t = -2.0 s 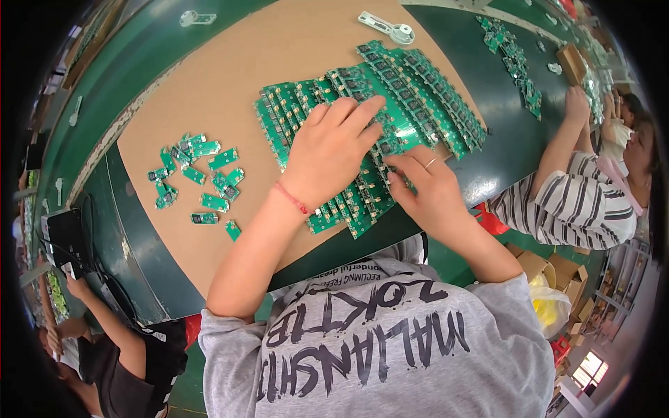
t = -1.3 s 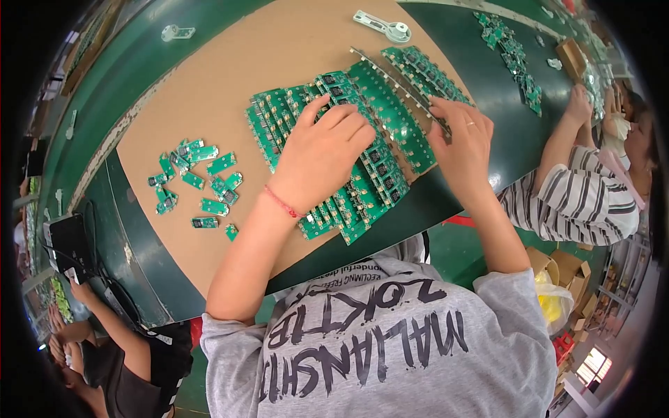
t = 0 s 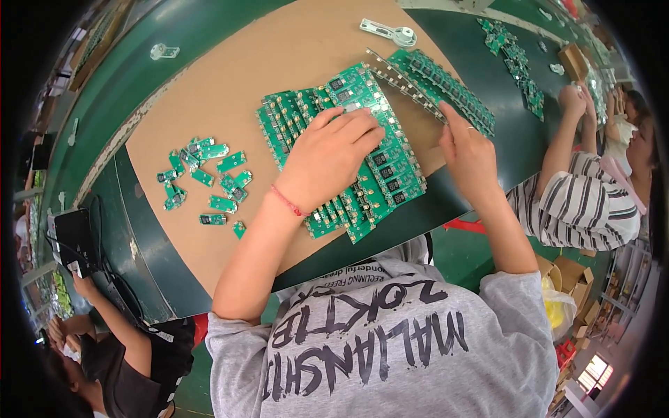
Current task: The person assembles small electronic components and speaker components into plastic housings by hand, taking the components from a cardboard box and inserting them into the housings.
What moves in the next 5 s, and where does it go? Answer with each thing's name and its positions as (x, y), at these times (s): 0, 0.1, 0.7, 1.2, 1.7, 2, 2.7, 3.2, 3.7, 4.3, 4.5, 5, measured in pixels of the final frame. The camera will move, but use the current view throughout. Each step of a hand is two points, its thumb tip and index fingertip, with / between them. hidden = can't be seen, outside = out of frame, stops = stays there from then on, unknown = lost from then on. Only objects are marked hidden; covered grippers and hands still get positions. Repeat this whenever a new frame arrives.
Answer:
stack of green circuit board panels: (334, 157) (334, 157) (334, 157) (334, 157) (334, 157) (334, 157) (334, 157) (334, 157) (342, 157) (356, 149) (360, 138) (368, 123)
long green circuit board panel: (403, 92) (407, 90) (404, 96) (390, 107) (390, 107) (390, 107) hidden hidden hidden hidden hidden hidden
long green circuit board panel: (431, 92) (431, 92) (431, 92) (440, 81) (462, 72) (429, 97) (406, 117) (406, 117) (400, 115) hidden hidden hidden
long green circuit board panel: (454, 88) (454, 88) (454, 88) (452, 78) (478, 64) (440, 88) (446, 75) (437, 84) (421, 110) hidden hidden hidden
long green circuit board panel: hidden hidden hidden (433, 90) (433, 90) (433, 90) (433, 90) (433, 88) (416, 115) hidden hidden hidden
left hand: (355, 148)/(381, 133) (354, 149)/(382, 133) (363, 152)/(394, 134) (380, 155)/(397, 139) stops
right hand: (446, 134)/(445, 109) (450, 130)/(447, 106) (443, 141)/(437, 116) (462, 111)/(470, 91) (489, 92)/(492, 85) (457, 121)/(465, 114) (464, 107)/(467, 97) (451, 116)/(460, 96) (436, 146)/(441, 126) (414, 152)/(426, 121) (409, 135)/(416, 108) (419, 50)/(413, 27)

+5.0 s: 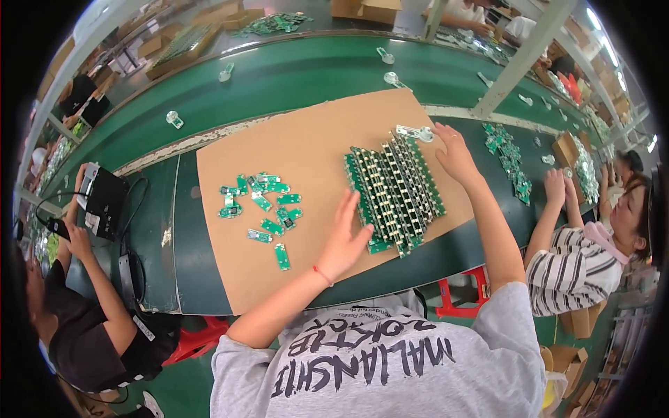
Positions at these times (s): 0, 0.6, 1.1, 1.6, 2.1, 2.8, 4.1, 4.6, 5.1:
stack of green circuit board panels: (394, 194) (396, 206) (396, 206) (405, 190) (405, 159) stops
white plastic housing with round head: (416, 133) (429, 146) (462, 158) (447, 162) (453, 134) (349, 238) (350, 250) (354, 240) (354, 232)
small green circuit board: (282, 256) (282, 256) (282, 256) (282, 256) (282, 256) (282, 256) (331, 241) (316, 223) (343, 220)
left hand: (370, 229)/(355, 194) (355, 269)/(342, 230) (355, 234)/(338, 208) (396, 210)/(367, 183) (358, 178)/(350, 159) (339, 249)/(337, 234) (331, 254)/(330, 241) (329, 228)/(324, 213) (334, 222)/(338, 205)
right hand: (435, 150)/(433, 131) (433, 153)/(434, 142) (456, 171)/(456, 162) (446, 175)/(441, 167) (454, 148)/(451, 139) (363, 249)/(354, 231) (365, 259)/(359, 253) (360, 252)/(357, 244) (360, 229)/(357, 230)

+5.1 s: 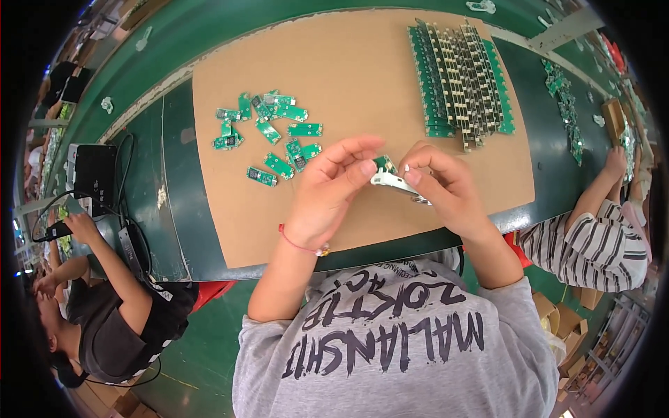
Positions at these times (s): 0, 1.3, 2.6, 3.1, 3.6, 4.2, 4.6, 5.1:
white plastic housing with round head: (400, 186) (402, 219) (399, 206) (381, 173) (379, 156) (384, 154) (326, 73) outside
small green circuit board: (384, 165) (396, 192) (392, 178) (421, 212) (390, 187) (392, 180) (337, 100) (255, 4)
left hand: (369, 166)/(375, 141) (374, 198)/(395, 182) (374, 181)/(401, 205) (387, 178)/(374, 128) (383, 163)/(363, 113) (385, 161)/(363, 114) (344, 115)/(306, 78) (394, 159)/(395, 130)
right hand: (406, 177)/(402, 176) (403, 203)/(413, 203) (407, 195)/(405, 185) (418, 201)/(416, 195) (398, 173)/(393, 167) (387, 168)/(389, 158) (345, 91)/(347, 119) outside

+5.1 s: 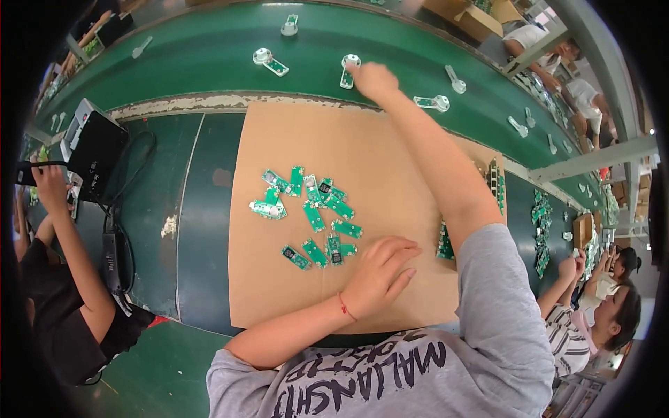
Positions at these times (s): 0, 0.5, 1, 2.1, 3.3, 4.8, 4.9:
white plastic housing with round head: (349, 70) (210, 84) stops
white plastic housing with round head: (455, 79) (449, 74) (388, 286) (410, 310) (414, 334) (411, 302) (407, 294)
small green circuit board: (347, 78) (332, 81) (332, 81) hidden hidden hidden hidden
small green circuit board: (342, 209) (342, 209) (342, 203) (399, 286) (418, 306) (420, 317) (414, 309)
left hand: (409, 271)/(418, 251) (409, 276)/(418, 261) (321, 219)/(335, 208) (390, 293)/(400, 275) (396, 299)/(415, 291) (394, 290)/(404, 256) (393, 283)/(395, 246)
right hand: (354, 63)/(367, 72) (453, 87)/(455, 79) (398, 294)/(400, 287) (410, 294)/(405, 290) (413, 303)/(414, 303) (412, 301)/(409, 300) (409, 293)/(406, 289)

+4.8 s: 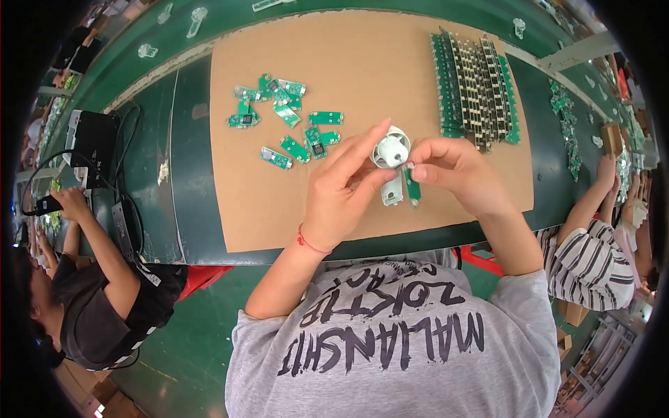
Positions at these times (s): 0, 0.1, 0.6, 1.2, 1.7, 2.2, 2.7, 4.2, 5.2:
white plastic housing with round head: (391, 163) (386, 155) (387, 146) (358, 102) outside outside stops
white plastic housing with round head: hidden hidden hidden hidden outside outside (402, 184) (420, 208) (410, 179)
small green circuit board: (412, 185) (403, 176) (393, 171) (373, 134) outside outside outside hidden hidden
small green circuit board: (325, 118) (325, 118) (325, 118) (325, 118) (325, 118) (325, 118) (332, 118) (417, 178) (405, 158)
left hand: (388, 172)/(383, 123) (385, 164)/(372, 116) (383, 150)/(369, 107) (365, 129)/(318, 89) (390, 157)/(370, 112) (406, 170)/(404, 137) (325, 121)/(335, 110) (386, 184)/(412, 163) (375, 170)/(366, 149)
right hand: (410, 179)/(408, 182) (405, 172)/(402, 170) (396, 169)/(401, 154) (365, 115)/(366, 122) outside (395, 2)/outside (421, 190)/(416, 178) (414, 188)/(417, 192) (406, 171)/(408, 157)

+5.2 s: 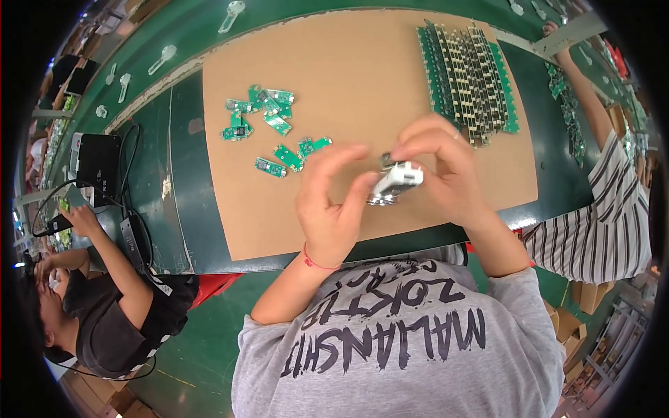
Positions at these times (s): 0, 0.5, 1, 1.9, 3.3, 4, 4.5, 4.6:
white plastic housing with round head: (395, 182) (379, 186) (371, 153) (382, 151) outside hidden hidden hidden
white plastic housing with round head: hidden hidden hidden hidden outside (394, 161) (389, 190) (392, 196)
small green circuit board: (389, 161) (391, 172) (391, 172) (391, 172) outside hidden hidden hidden
small green circuit board: (278, 123) (278, 123) (278, 123) (278, 123) (278, 123) (292, 124) (302, 125) (327, 129)
left hand: (365, 173)/(353, 153) (368, 161)/(394, 162) (365, 149)/(360, 117) (374, 159)/(360, 119) (355, 147)/(350, 118) (301, 136)/(303, 124) (318, 136)/(316, 124) (321, 134)/(317, 124)
right hand: (395, 172)/(395, 158) (412, 186)/(403, 171) (422, 152)/(421, 144) (390, 162)/(399, 148) outside (422, 172)/(402, 159) (395, 193)/(396, 187) (396, 191)/(398, 187)

